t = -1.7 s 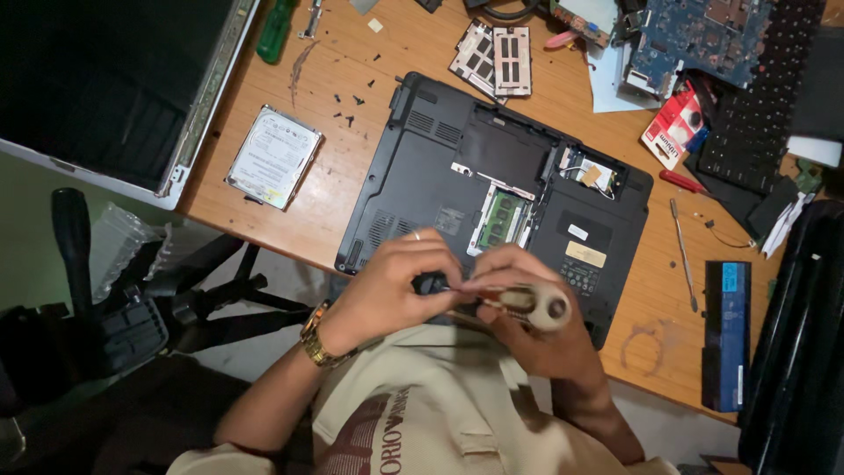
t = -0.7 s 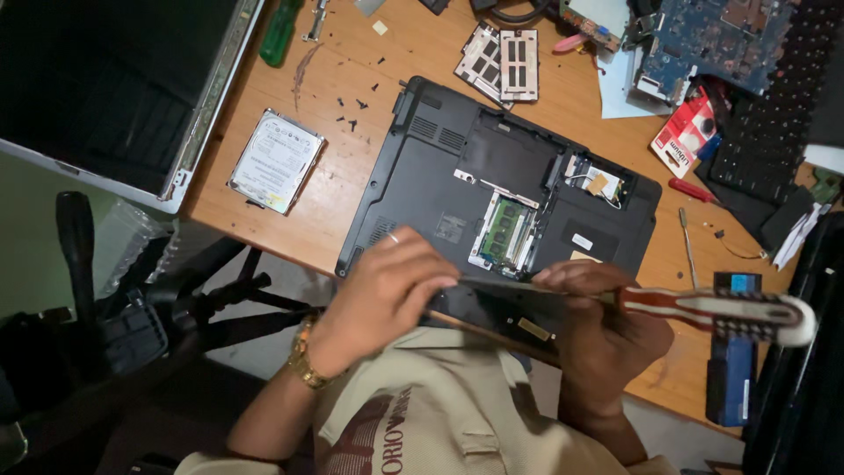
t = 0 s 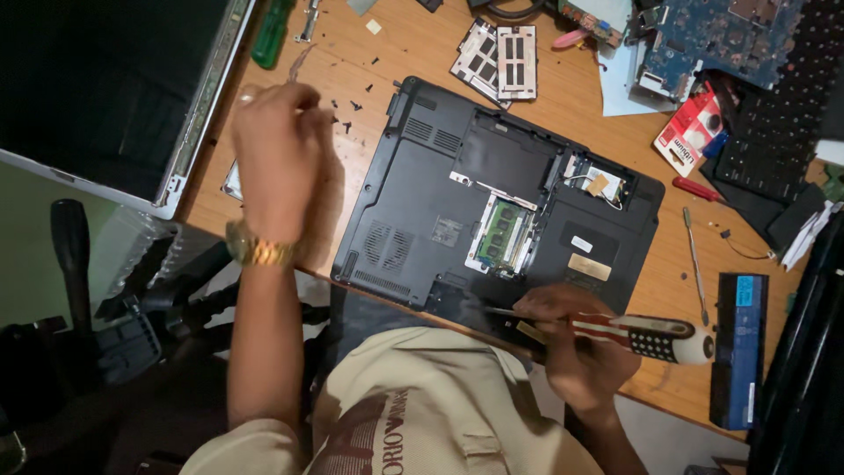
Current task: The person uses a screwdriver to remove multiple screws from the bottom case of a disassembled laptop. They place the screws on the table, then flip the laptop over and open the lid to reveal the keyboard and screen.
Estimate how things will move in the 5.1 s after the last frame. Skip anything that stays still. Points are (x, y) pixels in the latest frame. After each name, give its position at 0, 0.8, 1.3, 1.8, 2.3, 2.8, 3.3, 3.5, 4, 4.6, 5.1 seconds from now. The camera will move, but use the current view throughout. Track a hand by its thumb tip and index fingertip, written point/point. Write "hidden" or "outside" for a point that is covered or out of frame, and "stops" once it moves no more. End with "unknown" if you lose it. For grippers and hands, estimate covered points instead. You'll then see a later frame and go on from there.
stars-and-stripes screwdriver: (609, 330) (585, 328) (544, 325) (530, 305) (526, 305) (532, 314) (528, 288) (612, 297) (662, 319) (584, 322) (521, 384)
left hand: (312, 112)/(313, 108) (420, 284)/(419, 272) (451, 293)/(462, 284) (453, 288)/(453, 288) (466, 297)/(464, 285) (471, 300)/(472, 286) (452, 278)/(467, 262) (441, 291)/(451, 268) (357, 175)/(365, 169) (335, 112)/(332, 110) (457, 329)/(470, 325)
right hand: (550, 312)/(546, 310) (535, 306)/(536, 307) (521, 311)/(499, 294) (476, 308)/(484, 289) (494, 306)/(474, 298) (484, 306)/(469, 294) (509, 288)/(496, 283) (549, 291)/(541, 283) (576, 312)/(580, 305) (533, 327)/(530, 316) (497, 363)/(490, 338)

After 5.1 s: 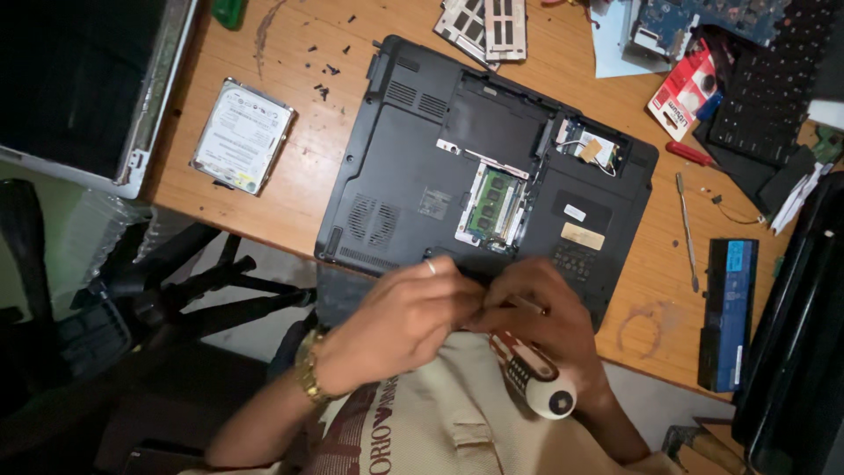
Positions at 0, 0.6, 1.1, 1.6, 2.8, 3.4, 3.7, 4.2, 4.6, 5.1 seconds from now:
stars-and-stripes screwdriver: (520, 363) (539, 354) (535, 351) (553, 338) (683, 312) (623, 321) (595, 341) (608, 305) (600, 314) (589, 318)
left hand: (454, 308)/(467, 304) (474, 321)/(474, 306) (465, 310)/(462, 297) (466, 307)/(461, 297) (302, 66)/(310, 53) (417, 170)/(416, 164) (493, 286)/(518, 280) (497, 287)/(515, 287) (508, 290)/(516, 288) (500, 303)/(518, 286)
right hand: (495, 342)/(488, 317) (511, 335)/(492, 320) (498, 330)/(500, 299) (489, 327)/(493, 298) (606, 293)/(619, 288) (562, 309)/(568, 306) (550, 322)/(542, 310) (559, 301)/(560, 294) (556, 301)/(544, 296) (538, 311)/(551, 300)

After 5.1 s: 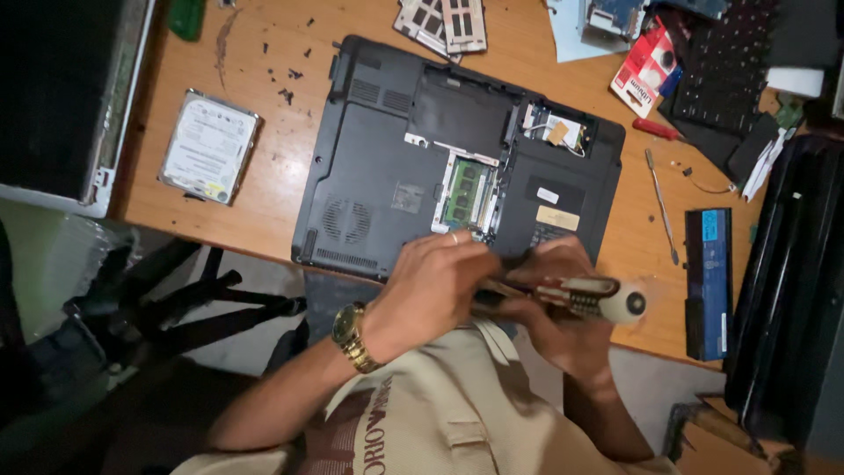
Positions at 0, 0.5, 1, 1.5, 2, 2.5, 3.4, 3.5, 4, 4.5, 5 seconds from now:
stars-and-stripes screwdriver: (561, 294) (543, 310) (546, 327) (555, 325) (584, 297) (729, 333) (629, 329) (630, 332) (572, 372) (579, 381) (551, 336)
left hand: (474, 290)/(490, 271) (474, 293)/(480, 276) (494, 314)/(483, 280) (490, 322)/(487, 283) (504, 328)/(471, 282) (437, 257)/(452, 255) (321, 125)/(322, 122) (380, 181)/(383, 179) (503, 325)/(515, 318) (503, 330)/(512, 314) (513, 330)/(513, 323)
right hand: (512, 294)/(522, 281) (516, 289)/(498, 289) (506, 312)/(510, 292) (516, 312)/(514, 284) (551, 307)/(548, 290) (660, 321)/(636, 288) (578, 327)/(610, 312) (572, 328)/(600, 312) (542, 362)/(533, 338) (545, 361)/(536, 338) (515, 378)/(546, 347)

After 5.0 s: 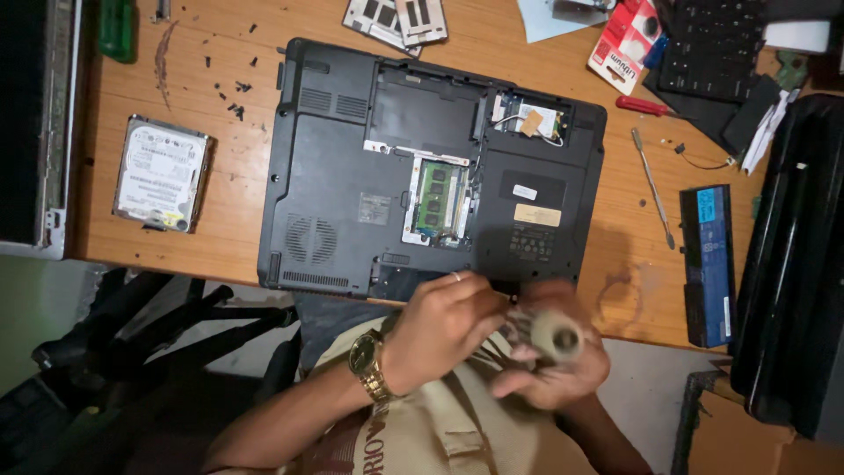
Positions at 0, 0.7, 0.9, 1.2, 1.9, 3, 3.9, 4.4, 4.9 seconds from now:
stars-and-stripes screwdriver: (534, 330) (571, 360) (570, 397) (567, 382) (736, 382) (650, 338) (622, 325) (615, 328) (594, 310)
left hand: (499, 320)/(499, 313) (497, 331)/(502, 318) (500, 332)/(499, 311) (491, 320)/(497, 317) (457, 300)/(478, 288) (450, 243)/(448, 234) (496, 284)/(523, 289) (497, 294)/(519, 287) (506, 296)/(503, 281)
right hand: (497, 377)/(529, 341) (549, 347)/(532, 318) (516, 375)/(520, 334) (525, 366)/(524, 332) (663, 345)/(659, 328) (585, 305)/(574, 304) (567, 301)/(556, 303) (546, 305)/(555, 292) (540, 305)/(543, 288)

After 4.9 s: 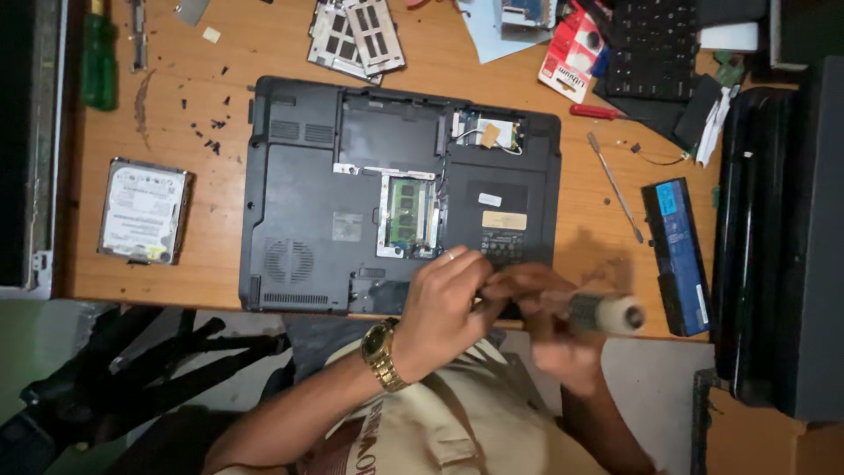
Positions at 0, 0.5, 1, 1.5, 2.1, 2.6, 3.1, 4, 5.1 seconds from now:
stars-and-stripes screwdriver: (570, 307) (569, 330) (569, 354) (675, 329) (659, 327) (639, 330) (628, 362) (611, 377) (596, 359)
left hand: (487, 299)/(482, 285) (505, 303)/(503, 296) (500, 311)/(503, 297) (483, 307)/(486, 291) (175, 156)/(173, 150) (191, 140)/(187, 128) (209, 123)/(201, 124) (512, 339)/(525, 324) (532, 321)/(524, 324)
right hand: (520, 306)/(520, 290) (529, 318)/(540, 313) (527, 316)/(527, 305) (598, 316)/(611, 305) (593, 311)/(595, 305) (585, 316)/(577, 310) (613, 354)/(567, 331) (531, 341)/(551, 332) (557, 340)/(560, 323)

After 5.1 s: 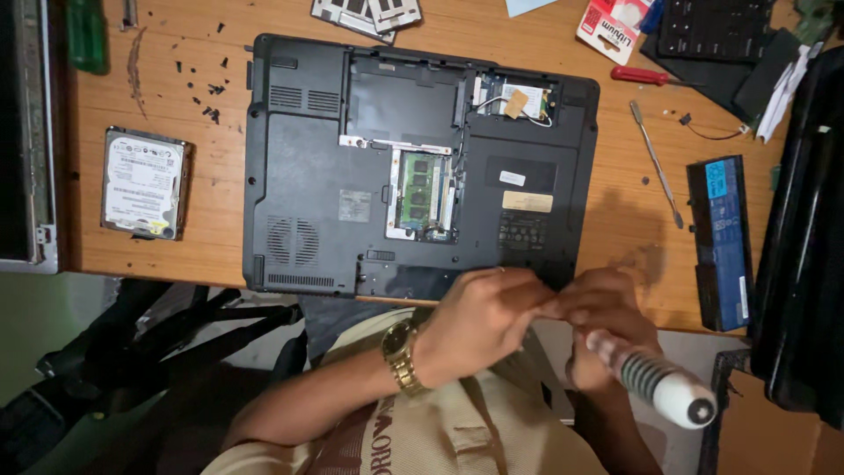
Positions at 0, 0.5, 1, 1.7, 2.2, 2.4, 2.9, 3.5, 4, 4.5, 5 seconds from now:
stars-and-stripes screwdriver: (617, 354) (653, 338) (791, 378) (626, 170) (633, 156) (622, 159) (611, 119) stops
left hand: (549, 305)/(540, 307) (535, 306)/(556, 286) (508, 292)/(522, 289) (181, 118)/(176, 109) (175, 92)/(167, 86) (193, 155)/(192, 147) (330, 288)/(230, 246) (318, 286)/(245, 255) (328, 295)/(263, 244) (329, 223)/(272, 166) (332, 218)/(257, 148)
right hand: (575, 330)/(580, 311) (594, 312)/(574, 303) (694, 339)/(687, 308) (625, 230)/(640, 198) (630, 223)/(650, 189) (631, 222)/(651, 194) (542, 179)/(574, 135) (577, 161)/(600, 98) (602, 184)/(610, 105) (618, 183)/(633, 119) (602, 193)/(641, 152)

